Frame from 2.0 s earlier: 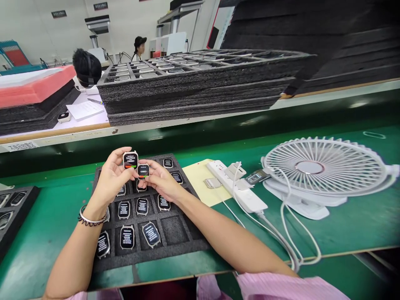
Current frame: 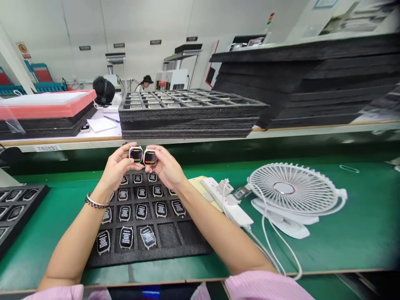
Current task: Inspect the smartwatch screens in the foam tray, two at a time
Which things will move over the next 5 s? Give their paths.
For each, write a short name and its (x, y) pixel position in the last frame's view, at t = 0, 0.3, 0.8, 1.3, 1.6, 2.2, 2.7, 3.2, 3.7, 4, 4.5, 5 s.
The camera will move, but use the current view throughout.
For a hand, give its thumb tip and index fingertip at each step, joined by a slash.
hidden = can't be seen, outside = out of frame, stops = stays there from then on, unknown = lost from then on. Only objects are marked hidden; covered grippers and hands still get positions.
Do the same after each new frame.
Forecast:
silver smartwatch: (136, 154) (132, 107) (131, 84) (137, 151) (137, 176) (139, 185) (140, 186) (140, 187) (139, 188) (137, 189) (154, 212) (171, 231)
silver smartwatch: (150, 157) (157, 108) (162, 81) (158, 151) (150, 177) (151, 184) (152, 186) (154, 186) (154, 186) (155, 186) (158, 180) (159, 179)
left hand: (137, 160)/(136, 145) (136, 117)/(133, 91) (147, 98)/(132, 58) (146, 160)/(138, 134) (143, 180)/(139, 166) (143, 186)/(141, 177) (141, 190)/(139, 176) (139, 185)/(141, 178) (139, 185)/(140, 179) (143, 188)/(140, 184) (160, 220)/(160, 209) (175, 235)/(174, 231)
right hand: (153, 152)/(148, 149) (160, 92)/(153, 94) (160, 93)/(157, 63) (158, 162)/(154, 140) (151, 180)/(147, 170) (149, 186)/(147, 178) (152, 192)/(149, 179) (152, 188)/(151, 179) (150, 189)/(151, 179) (151, 189)/(151, 180) (158, 189)/(157, 172) (159, 188)/(157, 172)

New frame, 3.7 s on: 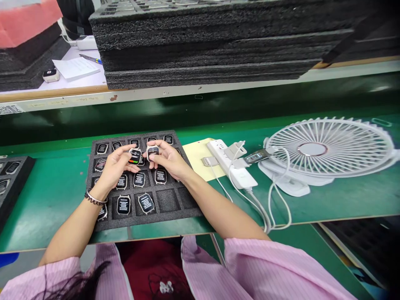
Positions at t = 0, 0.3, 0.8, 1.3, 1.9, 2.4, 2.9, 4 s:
silver smartwatch: (134, 156) (132, 158) (152, 182) (170, 197) (170, 201) (167, 201) (167, 201) (154, 219)
silver smartwatch: (152, 153) (153, 154) (158, 145) (159, 145) (161, 147) (163, 148) (190, 182) (183, 223)
black foam tray of smartwatches with text screens: (140, 178) (140, 178) (140, 178) (140, 178) (140, 178) (140, 178) (138, 176) (134, 188)
left hand: (134, 153)/(135, 146) (139, 157)/(135, 151) (159, 190)/(159, 178) (173, 200)/(174, 197) (173, 206)/(171, 189) (93, 192)/(88, 183) (80, 199)/(83, 190) (65, 206)/(76, 198)
right hand: (148, 157)/(148, 145) (148, 158)/(148, 146) (157, 156)/(156, 135) (158, 155)/(156, 135) (155, 151)/(155, 140) (157, 150)/(158, 141) (187, 192)/(183, 172) (181, 193)/(176, 183)

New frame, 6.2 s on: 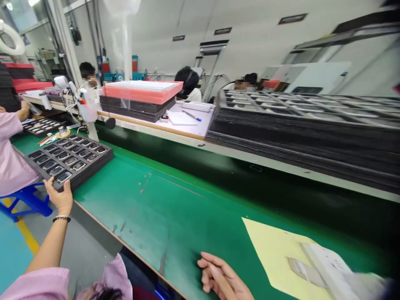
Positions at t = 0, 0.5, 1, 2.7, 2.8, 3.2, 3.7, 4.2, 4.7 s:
black foam tray of smartwatches with text screens: (70, 157) (90, 151) stops
black foam tray of smartwatches with green screens: (306, 108) (306, 108) hidden hidden (172, 232) (175, 227) (177, 215) (179, 218) (184, 220)
silver smartwatch with green screen: hidden hidden hidden hidden outside outside (215, 287) (219, 293) (226, 295)

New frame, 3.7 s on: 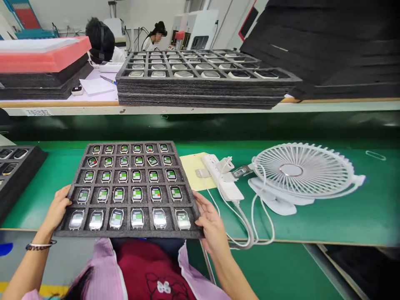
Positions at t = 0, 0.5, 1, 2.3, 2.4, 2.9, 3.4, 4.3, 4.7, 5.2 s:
silver smartwatch with green screen: (159, 218) (162, 221) (162, 221) (120, 166) (122, 167) (126, 168) (127, 169) (125, 168) (125, 168) (119, 179)
silver smartwatch with green screen: (182, 219) (186, 223) (184, 223) (138, 162) (138, 163) (140, 166) (141, 167) (139, 167) (137, 164) (138, 181)
left hand: (71, 198)/(78, 187) (72, 199)/(75, 185) (151, 227)/(153, 212) (124, 164)/(121, 158) (121, 161)/(121, 159) (125, 171)/(125, 160) (128, 169)/(126, 162) (127, 169)/(126, 160) (133, 178)/(129, 158) unknown
right hand: (196, 221)/(194, 194) (198, 224)/(192, 199) (194, 228)/(189, 216) (134, 161)/(135, 155) (136, 156)/(136, 157) (137, 170)/(137, 160) (136, 169)/(137, 162) (139, 174)/(136, 161) (136, 172)/(136, 156) (131, 197)/(129, 169)

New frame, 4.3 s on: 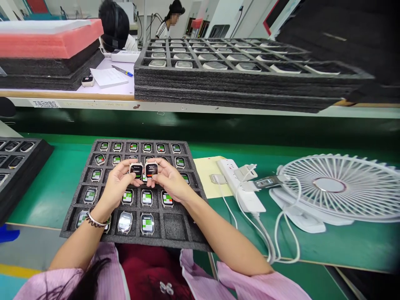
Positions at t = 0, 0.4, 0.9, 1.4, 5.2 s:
silver smartwatch with green screen: (136, 171) (137, 172) (135, 189) (128, 254) (126, 162)
silver smartwatch with green screen: (151, 170) (149, 166) (159, 194) hidden (209, 149)
left hand: (139, 173)/(137, 162) (147, 184)/(142, 160) unknown
right hand: (152, 178)/(148, 163) (148, 176)/(147, 157) (149, 212)/(149, 179) unknown

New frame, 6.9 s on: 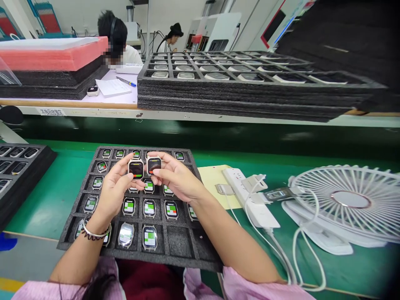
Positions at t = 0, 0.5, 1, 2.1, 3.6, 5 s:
silver smartwatch with green screen: (136, 169) (137, 170) (141, 120) hidden (156, 166) (156, 234)
silver smartwatch with green screen: (154, 166) (153, 167) (169, 119) hidden (188, 166) (179, 232)
left hand: (134, 172)/(133, 154) (143, 178)/(136, 158) (145, 134)/(139, 100) unknown
right hand: (152, 174)/(147, 156) (152, 179)/(148, 158) (178, 103)/(164, 99) unknown

